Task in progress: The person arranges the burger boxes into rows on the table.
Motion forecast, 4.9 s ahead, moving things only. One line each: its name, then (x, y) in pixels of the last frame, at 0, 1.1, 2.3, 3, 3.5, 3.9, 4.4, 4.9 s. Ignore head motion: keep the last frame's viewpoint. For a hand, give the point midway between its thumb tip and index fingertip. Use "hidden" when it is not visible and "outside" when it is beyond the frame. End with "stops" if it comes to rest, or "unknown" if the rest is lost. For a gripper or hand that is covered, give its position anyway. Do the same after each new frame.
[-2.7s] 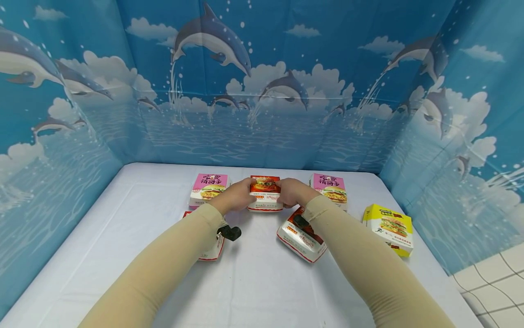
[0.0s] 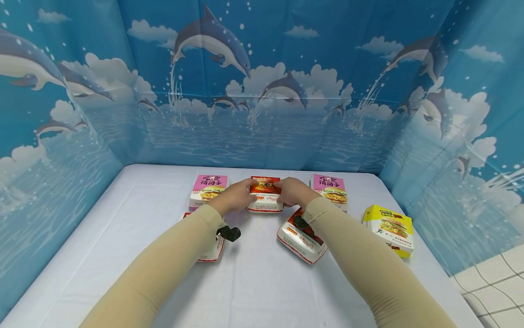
left hand: (266, 190) (266, 190) (267, 189) (268, 184) (284, 185) (298, 196) (304, 214) (307, 222)
right hand: (283, 194) (283, 193) (283, 193) (286, 187) (299, 171) (316, 182) (325, 212) (323, 231)

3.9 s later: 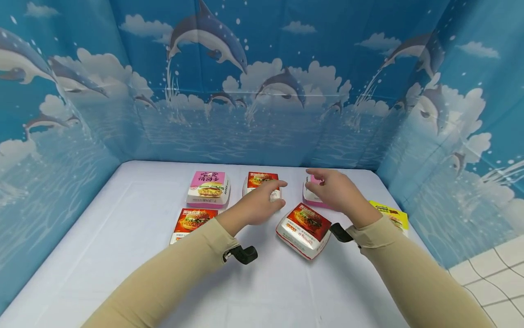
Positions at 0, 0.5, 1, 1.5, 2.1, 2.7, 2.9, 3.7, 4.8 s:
red and white burger box: (304, 231) (304, 231) (305, 232) (305, 231) (305, 232) (304, 232) (303, 233) (295, 230) (280, 232)
left hand: (295, 193) (301, 211) (304, 218) (303, 221) (304, 222) (303, 223) (303, 223) (295, 222) (280, 227)
right hand: (313, 179) (322, 208) (319, 227) (317, 230) (318, 231) (317, 231) (316, 231) (309, 229) (294, 229)

